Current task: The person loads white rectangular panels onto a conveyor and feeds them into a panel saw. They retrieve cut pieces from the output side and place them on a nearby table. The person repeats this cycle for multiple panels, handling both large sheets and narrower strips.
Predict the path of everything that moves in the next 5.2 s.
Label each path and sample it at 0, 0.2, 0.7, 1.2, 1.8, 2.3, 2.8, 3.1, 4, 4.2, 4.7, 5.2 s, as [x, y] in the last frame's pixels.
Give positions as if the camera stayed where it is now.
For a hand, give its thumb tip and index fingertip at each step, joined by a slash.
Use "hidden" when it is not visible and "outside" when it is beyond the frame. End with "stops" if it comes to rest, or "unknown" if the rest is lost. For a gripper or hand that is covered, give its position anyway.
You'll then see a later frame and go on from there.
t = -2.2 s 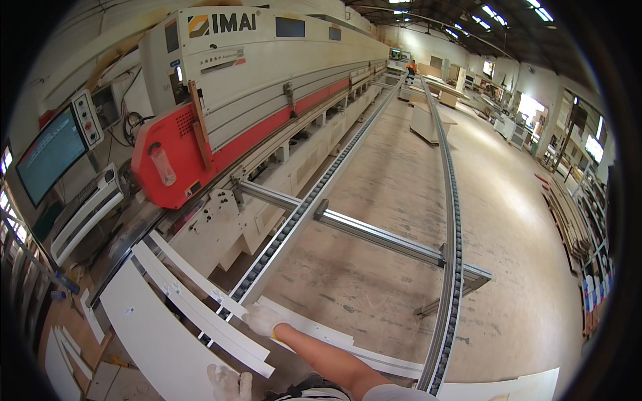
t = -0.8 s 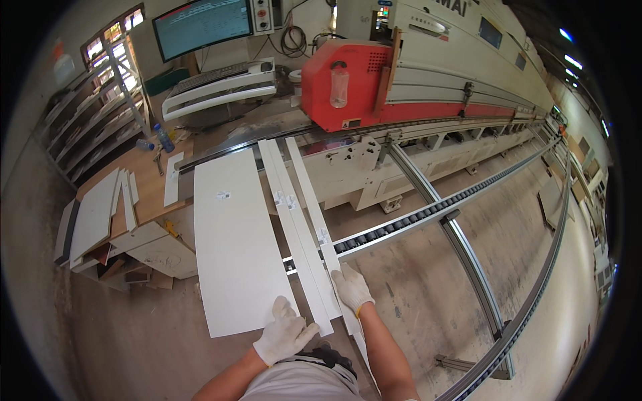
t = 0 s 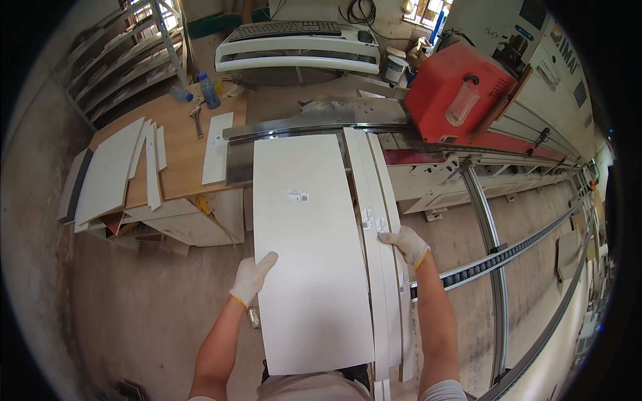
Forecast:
long white panel: [306, 246] [313, 237] [321, 232] [325, 219] [332, 203] [333, 201] [334, 203] [334, 203] [333, 190] [354, 186] [421, 183] [469, 185]
bunch of narrow white strips: [379, 241] [380, 235] [385, 232] [386, 219] [390, 207] [390, 202] [387, 213] [386, 213] [387, 213] [401, 208] [448, 202] [482, 200]
left hand: [274, 255]/[270, 272] [276, 253]/[275, 267] [277, 256]/[277, 264] [278, 249]/[280, 258] [282, 247]/[284, 253] [281, 247]/[280, 245] [278, 241]/[276, 256] [279, 239]/[278, 256] [296, 224]/[289, 237] [309, 223]/[305, 232] [362, 215]/[359, 223] [413, 203]/[409, 212]
right hand: [380, 237]/[376, 233] [379, 238]/[376, 232] [382, 242]/[377, 233] [385, 241]/[380, 232] [389, 239]/[386, 232] [388, 234]/[384, 230] [387, 199]/[384, 214] [385, 199]/[385, 210] [391, 199]/[391, 210] [402, 198]/[401, 209] [439, 194]/[437, 203] [469, 185]/[467, 194]

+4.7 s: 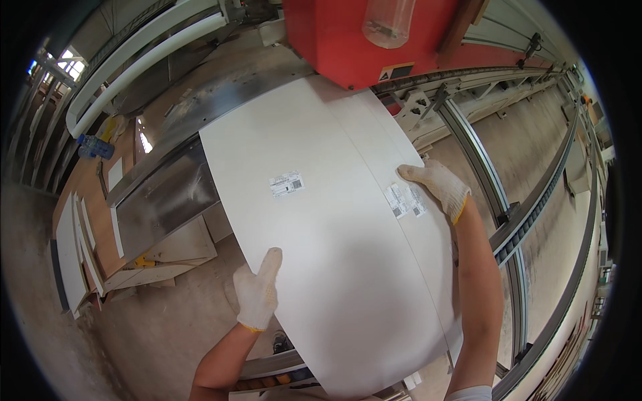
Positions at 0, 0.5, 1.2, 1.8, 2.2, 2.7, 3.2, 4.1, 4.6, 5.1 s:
long white panel: [319, 226] [448, 171] [468, 141] [542, 139] stops
bunch of narrow white strips: [409, 209] [477, 169] [496, 113] [549, 136] [549, 136] hidden hidden hidden hidden hidden
large white panel: [68, 253] [68, 253] [68, 253] [68, 253] [68, 253] [68, 253] [74, 262] [80, 275] [129, 306] [196, 300]
left hand: [276, 251]/[279, 258] [357, 202]/[356, 214] [461, 144]/[448, 170] [451, 205]/[430, 202] [216, 339]/[222, 343] [110, 313]/[122, 311] [95, 282]/[102, 284] [94, 330]/[99, 327] [132, 363]/[138, 361] [173, 369]/[182, 373]
right hand: [401, 170]/[405, 179] [452, 136]/[451, 145] [496, 118]/[503, 121] [488, 254]/[498, 240] [414, 328]/[425, 310] [244, 389]/[253, 384] [105, 307]/[107, 296] [93, 280]/[107, 281] [204, 375]/[225, 374] [360, 349]/[358, 342]

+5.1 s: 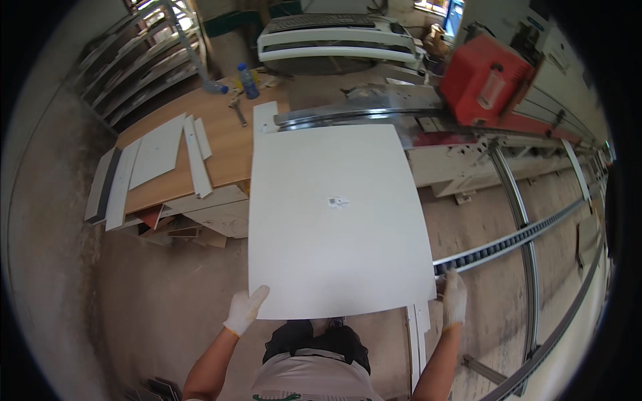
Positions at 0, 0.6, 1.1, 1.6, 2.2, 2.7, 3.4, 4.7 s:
large white panel: [338, 216] [342, 214] [348, 204] [347, 211] [347, 211] [347, 211] [333, 214] [335, 215]
pair of narrow white strips: [197, 157] [197, 157] [197, 157] [195, 154] [193, 174] [397, 182] [436, 195] [436, 164]
left hand: [266, 286]/[262, 300] [277, 286]/[274, 298] [280, 279]/[271, 297] [209, 178]/[198, 177] [191, 216]/[190, 222] [351, 313]/[334, 309] [263, 236]/[251, 252] [265, 237]/[267, 259]
right hand: [453, 268]/[443, 276] [453, 263]/[426, 260] [464, 285]/[447, 281] [417, 337]/[420, 337] [361, 283]/[387, 270] [359, 235]/[386, 213] [427, 215]/[434, 199] [439, 195]/[435, 187]

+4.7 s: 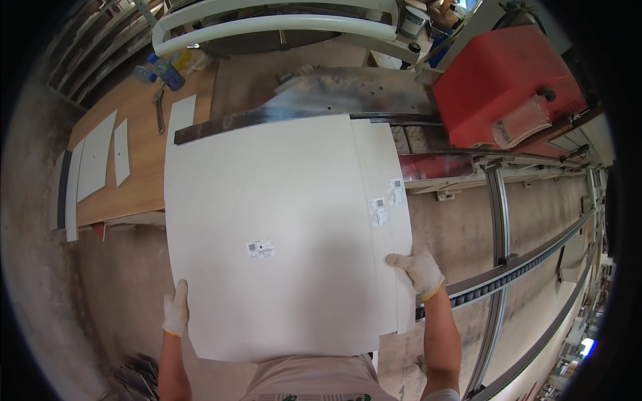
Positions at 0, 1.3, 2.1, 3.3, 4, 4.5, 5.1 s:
large white panel: [266, 241] [292, 239] [382, 231] [514, 237] [536, 218] stops
pair of narrow white strips: [391, 226] [421, 213] [490, 209] [547, 221] hidden hidden hidden
left hand: [181, 279]/[187, 299] [200, 275]/[198, 296] [282, 266]/[284, 279] [470, 216]/[450, 229] [207, 222]/[206, 219] [176, 200]/[172, 203] [211, 168]/[200, 160]
right hand: [389, 257]/[391, 236] [413, 236]/[411, 223] [477, 218]/[472, 210] [516, 267]/[521, 262] [398, 300]/[415, 288] [272, 300]/[280, 284] [215, 307]/[219, 294]

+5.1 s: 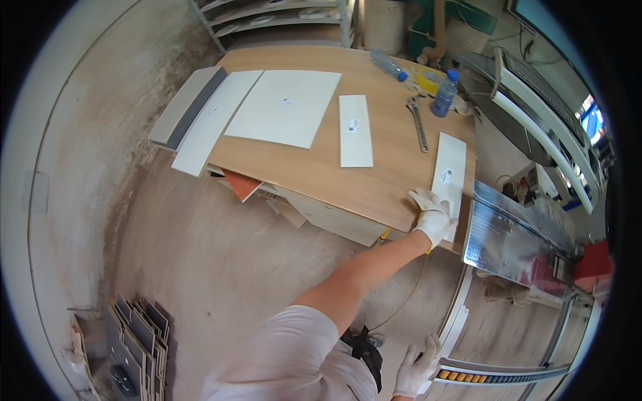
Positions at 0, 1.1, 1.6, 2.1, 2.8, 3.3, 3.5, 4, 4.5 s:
square white panel: [285, 106] [285, 106] [282, 108] [284, 146] [416, 368] [475, 356] [497, 334] [502, 294] [508, 281]
left hand: [452, 218]/[438, 200] [251, 154]/[240, 156] [242, 131]/[238, 135] [235, 176]/[230, 186] [334, 325]/[331, 313] [425, 294]/[425, 297] [454, 284]/[451, 286] [461, 300]/[453, 299] [473, 284]/[466, 280]
right hand: [415, 348]/[429, 338] [355, 263]/[367, 246] [305, 146]/[333, 147] [321, 196]/[336, 197] outside outside/[440, 399] [462, 381]/[459, 376] [450, 357]/[445, 350] [494, 347]/[489, 344]

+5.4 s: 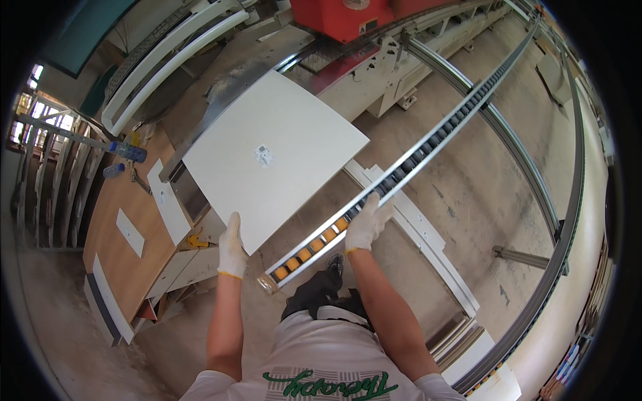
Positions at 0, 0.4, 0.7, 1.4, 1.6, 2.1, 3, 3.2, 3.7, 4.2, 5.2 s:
square white panel: [269, 156] [267, 155] [267, 154] [263, 158] [263, 158] [268, 155] [257, 157] [249, 159] hidden hidden hidden
roller support rail: [416, 158] [417, 137] [408, 149] [434, 104] [427, 108] [422, 110] [409, 117] [409, 117] [409, 117] hidden hidden
long white strip: [413, 216] [413, 216] [413, 216] [413, 216] [413, 216] [413, 216] [413, 216] [413, 216] [413, 216] [405, 213] [399, 194]
left hand: [235, 212]/[243, 211] [231, 209]/[239, 207] [227, 206]/[236, 204] [224, 207]/[234, 209] [226, 209]/[237, 210] [229, 211]/[237, 212] [206, 201]/[220, 203] [192, 204]/[212, 208] [207, 319]/[193, 317] [327, 280]/[326, 276] [354, 267]/[349, 274]
right hand: [377, 196]/[391, 194] [361, 177]/[379, 181] [374, 181]/[387, 184] [358, 164]/[371, 170] [358, 165]/[370, 170] [361, 164]/[368, 168] [375, 211]/[374, 212] [401, 261]/[402, 266] [424, 267]/[433, 262] [433, 245]/[443, 251] [426, 223]/[429, 213]

